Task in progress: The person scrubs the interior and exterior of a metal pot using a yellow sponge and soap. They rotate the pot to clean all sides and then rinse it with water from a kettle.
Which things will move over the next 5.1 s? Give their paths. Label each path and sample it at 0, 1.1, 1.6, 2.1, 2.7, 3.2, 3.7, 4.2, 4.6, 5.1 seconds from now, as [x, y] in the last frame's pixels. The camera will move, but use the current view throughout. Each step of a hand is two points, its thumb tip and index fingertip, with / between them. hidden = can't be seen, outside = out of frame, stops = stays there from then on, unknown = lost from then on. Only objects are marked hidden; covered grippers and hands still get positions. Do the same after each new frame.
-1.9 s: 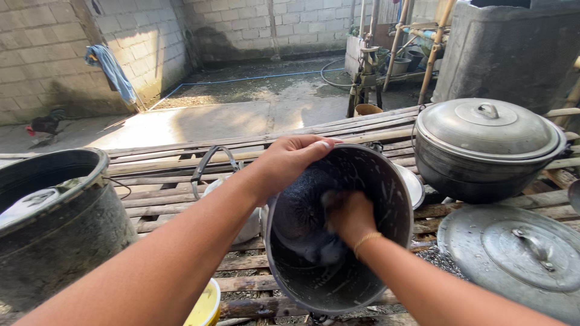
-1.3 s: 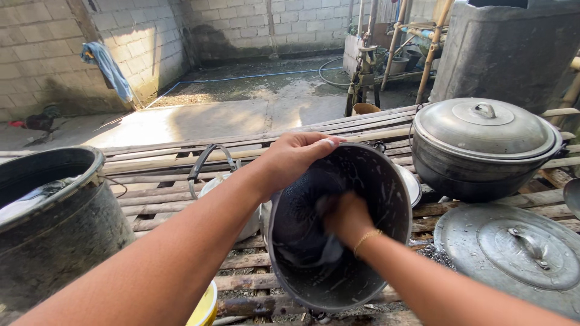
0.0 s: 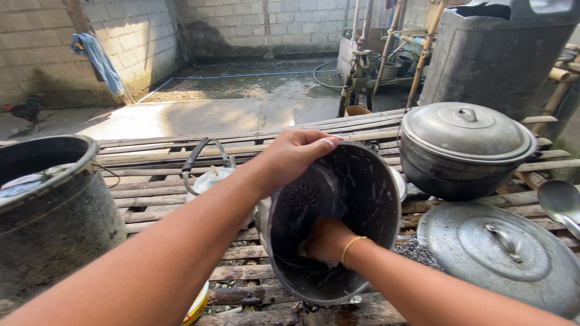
soot-blackened metal pot with wire handle: [330, 222] [332, 221] [333, 226] [318, 227] [309, 222] [318, 231] [323, 226] [316, 222] [318, 217] [323, 220]
round yellow sponge: [306, 246] [282, 241] [306, 265] [294, 273] [266, 234] [303, 144] [316, 137] [305, 133] [375, 131] [393, 170]
left hand: [335, 141]/[345, 142] [341, 147]/[347, 146] [340, 154]/[345, 151] [319, 152]/[328, 150] [307, 147]/[318, 148] [297, 166]/[314, 147] [300, 160]/[320, 142] [283, 163]/[302, 143] [280, 165]/[300, 148] [287, 168]/[307, 155]
right hand: [303, 254]/[313, 255] [278, 220]/[271, 224] [305, 270]/[302, 258] [297, 278]/[296, 275] [261, 231]/[256, 235] [312, 160]/[314, 152] [316, 150]/[316, 135] [304, 150]/[304, 143] [389, 113]/[389, 113] [383, 161]/[373, 153]

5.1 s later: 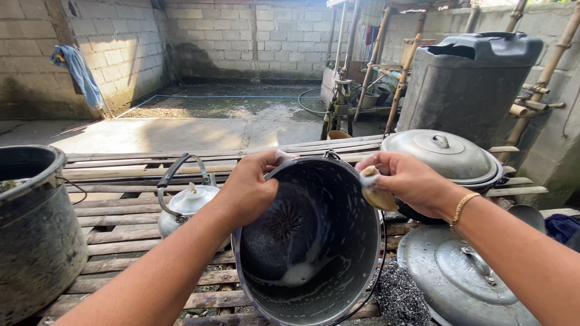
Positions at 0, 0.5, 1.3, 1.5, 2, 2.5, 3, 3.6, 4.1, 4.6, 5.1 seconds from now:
soot-blackened metal pot with wire handle: [308, 239] [322, 235] [328, 227] [322, 230] [318, 238] [307, 237] [307, 237] [305, 239] [329, 249] [314, 254] [308, 254]
round yellow sponge: [377, 191] [340, 151] [342, 143] [334, 140] [348, 149] [367, 163] [324, 144] [393, 187] [324, 151] [370, 180] [361, 177]
left hand: [275, 185]/[295, 173] [275, 188]/[289, 167] [282, 187]/[288, 170] [283, 168]/[271, 156] [299, 151]/[304, 157] [274, 158]/[280, 163] [288, 152]/[291, 161] [290, 152]/[297, 154] [278, 167]/[288, 172] [271, 158]/[278, 170] [328, 148]/[317, 160]
right hand: [367, 182]/[358, 174] [338, 151]/[323, 142] [331, 140]/[329, 142] [319, 141]/[318, 148] [338, 154]/[352, 162] [360, 163]/[365, 167] [319, 145]/[332, 150] [393, 185]/[384, 185] [323, 152]/[330, 149] [375, 180]/[361, 176] [359, 181]/[355, 180]

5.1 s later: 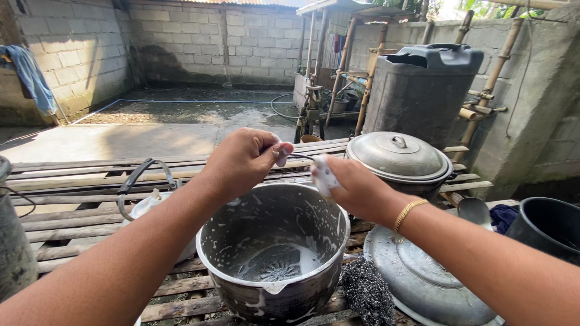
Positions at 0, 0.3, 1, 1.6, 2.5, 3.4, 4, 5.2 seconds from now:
soot-blackened metal pot with wire handle: [274, 252] [276, 252] [274, 249] [277, 250] [278, 253] [287, 252] [280, 249] [278, 232]
round yellow sponge: [324, 176] [334, 185] [354, 215] [347, 208] [351, 206] [292, 308] [378, 212] [263, 163]
left hand: [290, 148]/[281, 161] [300, 150]/[292, 159] [296, 145]/[288, 158] [300, 148]/[294, 157] [265, 178]/[261, 143] [217, 220]/[220, 199] [339, 299]/[329, 299] [245, 174]/[253, 205]
right hand: [322, 180]/[319, 180] [331, 181]/[322, 184] [355, 221]/[332, 217] [345, 211]/[331, 205] [356, 205]/[347, 202] [306, 312]/[294, 295] [384, 196]/[389, 197] [267, 168]/[266, 162]

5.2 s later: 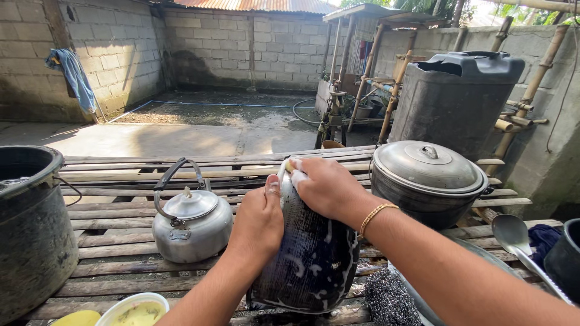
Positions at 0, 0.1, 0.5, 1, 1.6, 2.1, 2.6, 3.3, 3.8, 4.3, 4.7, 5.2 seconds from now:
soot-blackened metal pot with wire handle: [306, 240] [305, 242] [303, 242] [297, 243] [302, 243] [307, 246] [302, 243] [299, 242] [292, 244] [288, 245] [286, 243] [285, 238]
round yellow sponge: [292, 168] [290, 172] [293, 180] [286, 175] [298, 169] [306, 170] [292, 179] [300, 167] [299, 179] [294, 173] [286, 163] [289, 160]
left hand: [275, 179]/[280, 211] [274, 178]/[280, 211] [270, 174]/[277, 204] [270, 177]/[279, 201] [272, 181]/[276, 208] [270, 186]/[273, 214] [270, 188]/[275, 211] [276, 171]/[277, 195] [282, 161]/[279, 190] [274, 166]/[273, 191] [265, 169]/[265, 196] [262, 170]/[267, 187]
right hand: [296, 174]/[294, 168] [294, 179]/[290, 172] [290, 197]/[286, 175] [288, 188]/[287, 187] [297, 168]/[304, 177] [300, 166]/[304, 175] [283, 198]/[283, 186] [299, 171]/[302, 178] [301, 194]/[303, 176] [303, 180]/[301, 173] [292, 162]/[287, 165] [292, 160]/[297, 178]

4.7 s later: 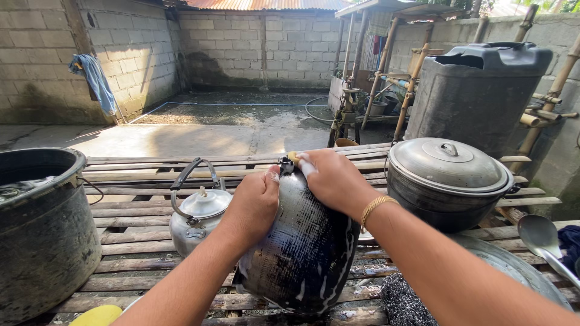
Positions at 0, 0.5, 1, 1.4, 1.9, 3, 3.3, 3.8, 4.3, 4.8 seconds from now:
soot-blackened metal pot with wire handle: [297, 241] [297, 236] [295, 236] [301, 234] [298, 233] [310, 229] [307, 237] [300, 231] [300, 230] [305, 231]
round yellow sponge: [296, 159] [299, 157] [301, 181] [331, 171] [330, 186] [197, 325] [144, 307] outside outside outside
left hand: [275, 166]/[276, 193] [272, 167]/[277, 184] [279, 163]/[281, 185] [275, 166]/[276, 189] [280, 162]/[280, 188] [294, 160]/[291, 183] [290, 168]/[293, 192] [283, 167]/[290, 187] [285, 162]/[293, 184] [286, 161]/[296, 185]
right hand: [303, 159]/[298, 161] [302, 157]/[308, 175] [300, 197]/[306, 195] [331, 175]/[327, 180] [330, 193]/[336, 193] [211, 284]/[199, 305] [151, 315]/[148, 306] outside outside [192, 304]/[179, 305]

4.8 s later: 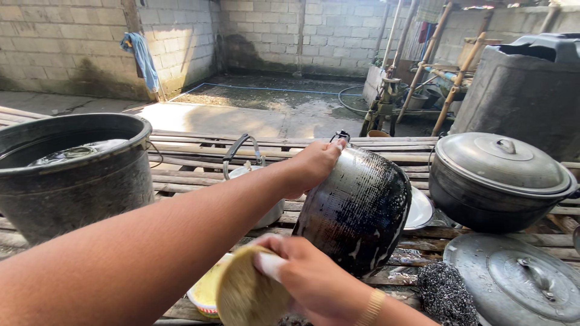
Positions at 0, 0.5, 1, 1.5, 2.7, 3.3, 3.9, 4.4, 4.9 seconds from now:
round yellow sponge: [252, 290] [386, 167] [372, 141] [368, 158] [363, 139] [372, 161] [364, 143] [363, 153] [357, 147]
left hand: [342, 140]/[347, 165] [337, 137]/[343, 165] [339, 137]/[336, 161] [341, 135]/[338, 157] [339, 140]/[340, 165] [338, 144]/[338, 164] [341, 143]/[339, 167] [344, 140]/[341, 165] [329, 154]/[329, 177]
right hand: [255, 258]/[241, 258] [388, 172]/[388, 151] [367, 139]/[359, 158] [367, 189]/[362, 153] [363, 128]/[351, 148] [357, 200]/[356, 163] [367, 146]/[362, 143] [373, 171]/[369, 146] [366, 156]/[356, 148]

